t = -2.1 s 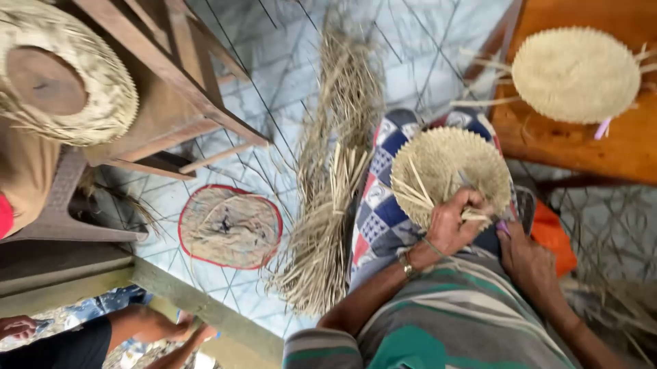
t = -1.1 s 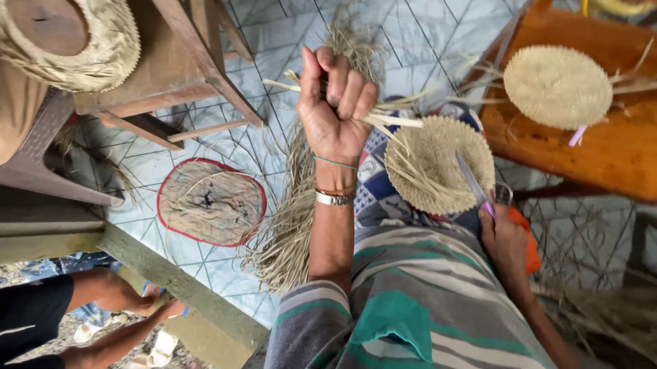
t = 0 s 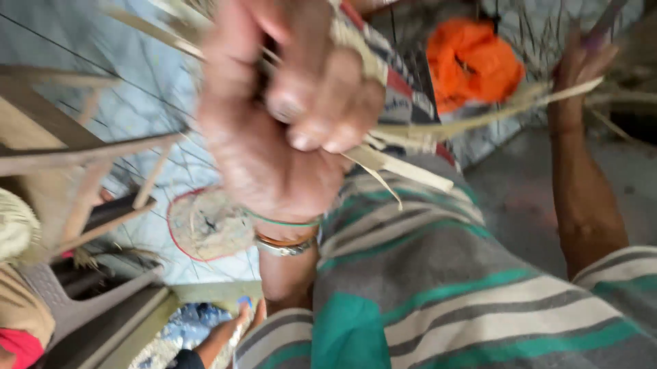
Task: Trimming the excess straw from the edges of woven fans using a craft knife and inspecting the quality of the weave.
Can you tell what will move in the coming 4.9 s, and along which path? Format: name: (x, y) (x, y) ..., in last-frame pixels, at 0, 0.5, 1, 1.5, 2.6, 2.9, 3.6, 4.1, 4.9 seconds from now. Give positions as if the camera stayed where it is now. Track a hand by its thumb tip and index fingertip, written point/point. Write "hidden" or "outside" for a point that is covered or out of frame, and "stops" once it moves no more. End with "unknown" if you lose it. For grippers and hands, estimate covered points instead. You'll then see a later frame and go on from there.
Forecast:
knife with purple handle: (602, 27) (537, 54) (517, 61) (552, 55) outside (524, 10) outside (556, 26) (504, 65)
bunch of straw trimmings: (344, 113) (371, 78) (376, 85) (403, 95) (464, 77) hidden hidden hidden hidden
orange cloth bag: (472, 64) (472, 64) (472, 64) (479, 54) (479, 38) (460, 66) (507, 70) (467, 41) (446, 67)
left hand: (241, 14)/(283, 40) outside/(346, 10) (347, 17)/(355, 35) (376, 24)/(385, 41) (478, 65)/(497, 40) (495, 17)/(502, 26) (501, 28)/(495, 36) (454, 82)/(458, 90) (347, 146)/(324, 119)
right hand: (580, 20)/(579, 45) (526, 71)/(533, 66) (494, 78)/(504, 71) (526, 63)/(540, 79) (540, 25)/(552, 26) (471, 77)/(477, 74) (600, 46)/(607, 41) (513, 83)/(518, 50) (489, 68)/(490, 72)

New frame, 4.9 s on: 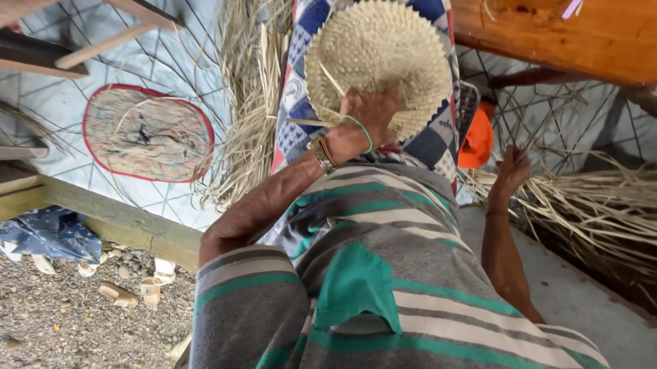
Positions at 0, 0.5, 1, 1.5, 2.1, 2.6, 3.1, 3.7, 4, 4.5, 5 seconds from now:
knife with purple handle: (520, 155) (528, 112) (478, 118) (454, 124) (531, 110) (540, 145) (555, 115) (464, 116) (444, 118) (439, 120) (435, 122)
round woven straw fan: (378, 72) (386, 75) (388, 75) (389, 79) (387, 79) (387, 70) (387, 70) (388, 79) (390, 80) (389, 82) (388, 85)
left hand: (391, 142)/(389, 104) (421, 124)/(398, 114) (411, 113)/(413, 109) (412, 104)/(415, 106) (447, 93)/(441, 102) (515, 127)/(523, 125) (439, 123)/(435, 90) (429, 125)/(416, 111) (420, 114)/(417, 116) stops
right hand: (509, 150)/(507, 153) (501, 131)/(507, 134) (474, 143)/(471, 153) (465, 148)/(463, 145) (519, 128)/(513, 133) (521, 151)/(521, 162) (537, 135)/(533, 135) (470, 147)/(475, 127) (455, 147)/(462, 122) (454, 148)/(459, 124) (451, 150)/(454, 126)

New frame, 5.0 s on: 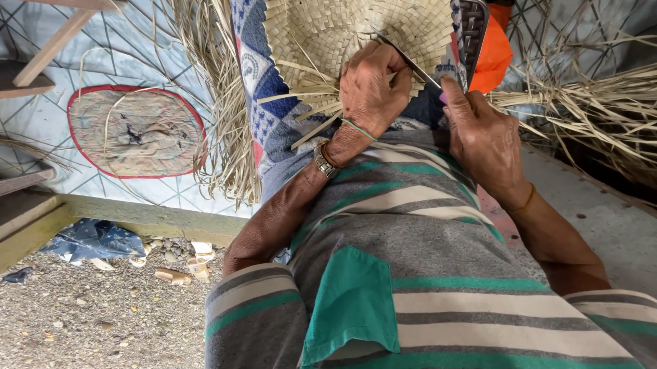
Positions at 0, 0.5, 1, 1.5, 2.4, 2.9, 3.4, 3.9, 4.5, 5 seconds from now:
knife with purple handle: (423, 76) (414, 66) (376, 47) (400, 58) (407, 62) (419, 76) (425, 83) (419, 88) (417, 82) (421, 93)
round woven straw fan: (358, 35) (359, 22) (352, 23) (355, 21) (352, 27) (357, 29) (358, 34) (355, 41) (347, 39) (355, 39)
bunch of straw trimmings: hidden hidden hidden (396, 63) (402, 61) (386, 53) (390, 70) (392, 74) (403, 69) (387, 73)
left hand: (399, 73)/(394, 78) (404, 75)/(400, 75) (414, 73)/(406, 75) (397, 68)/(385, 64) (399, 63)/(393, 74) (386, 60)/(371, 75) (395, 74)/(386, 82) (392, 79)/(387, 74) (397, 69)/(391, 65) (397, 82)/(377, 87)
right hand: (448, 106)/(447, 78) (444, 100)/(434, 69) (433, 95)/(417, 65) (429, 95)/(419, 65) (435, 92)/(424, 62) (446, 105)/(444, 74) (450, 114)/(450, 84) (451, 117)/(441, 85) (442, 110)/(429, 79) (446, 119)/(443, 90)

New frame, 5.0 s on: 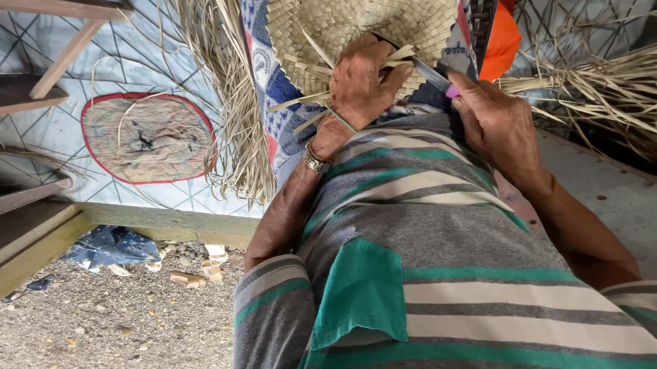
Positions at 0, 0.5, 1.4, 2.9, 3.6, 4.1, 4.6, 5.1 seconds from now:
knife with purple handle: (431, 76) (436, 75) (437, 82) (464, 47) (463, 62) (460, 64) (455, 66) (446, 64)
bunch of straw trimmings: (396, 57) (393, 46) (400, 60) (420, 20) (414, 32) (412, 35) (410, 42) (416, 51)
left hand: (406, 66)/(386, 73) (394, 52)/(382, 65) (400, 73)/(393, 70) (430, 31)/(419, 40) (414, 46)/(413, 52) (415, 51)/(407, 53) (408, 54)/(406, 54) (400, 65)/(406, 48)
right hand: (457, 100)/(454, 71) (459, 101)/(456, 72) (460, 109)/(457, 81) (489, 76)/(484, 48) (488, 88)/(485, 58) (487, 91)/(482, 62) (487, 89)/(478, 55) (485, 99)/(462, 60)

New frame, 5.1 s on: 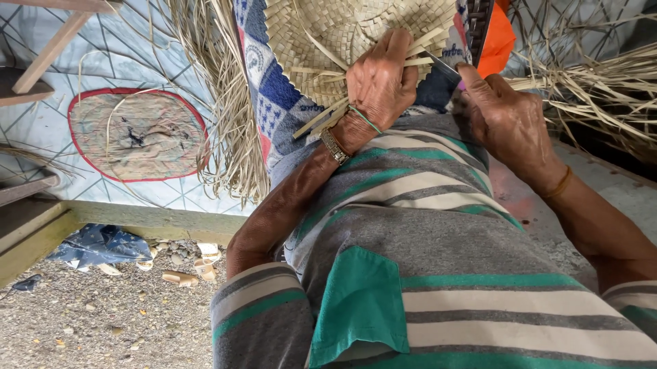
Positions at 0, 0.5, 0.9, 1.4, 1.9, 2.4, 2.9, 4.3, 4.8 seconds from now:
knife with purple handle: (446, 66) (409, 50) (451, 65) (457, 75) (456, 75) (455, 77) (447, 85) (431, 75) (436, 75)
bunch of straw trimmings: (416, 52) (448, 72) (395, 52) (409, 47) (409, 44) (408, 45) (407, 69) (398, 86) (378, 122)
long straw strip: hidden hidden hidden hidden hidden hidden hidden (309, 58) (299, 80)
left hand: (399, 66)/(405, 50) (403, 49)/(403, 45) (419, 59)/(392, 55) (417, 60)/(405, 57) (414, 55)/(399, 58) (409, 53)/(404, 57) (391, 81)/(399, 69) (381, 89)/(390, 84) (397, 140)/(380, 107)
right hand: (484, 102)/(462, 63) (466, 89)/(457, 65) (479, 90)/(474, 61) (483, 103)/(480, 74) (483, 101)/(478, 73) (480, 102)/(475, 78) (471, 113)/(466, 84) (460, 101)/(453, 80) (458, 101)/(455, 78)

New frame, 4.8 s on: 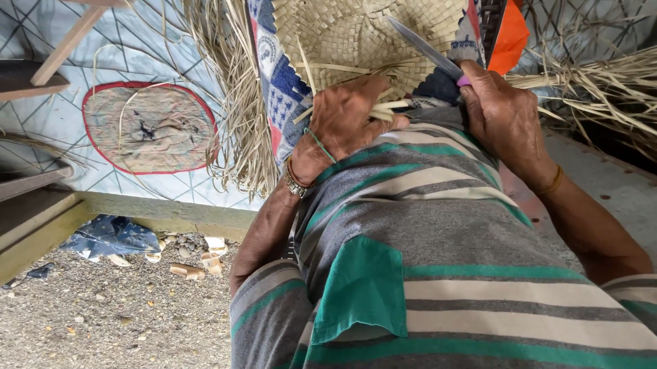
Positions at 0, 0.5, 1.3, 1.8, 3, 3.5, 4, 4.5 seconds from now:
knife with purple handle: (442, 63) (455, 60) outside outside hidden hidden hidden hidden
round woven straw fan: (370, 23) (375, 11) outside (380, 0) (363, 18) (351, 18) (360, 9) (360, 9)
bunch of straw trimmings: (384, 109) (385, 135) (388, 98) (383, 118) (363, 130) (371, 133) (277, 62) (325, 25)
long straw strip: (306, 66) (300, 57) (303, 34) (274, 37) (312, 2) outside hidden hidden
left hand: (402, 126)/(386, 94) (374, 123)/(381, 121) (362, 113)/(362, 103) (373, 130)/(378, 95) (372, 134)/(365, 133) (383, 130)/(375, 125) (304, 68)/(307, 81) (349, 21)/(342, 70)
right hand: (464, 89)/(462, 66) (478, 88)/(467, 77) (342, 63)/(336, 61) (255, 12)/(264, 25) outside unknown

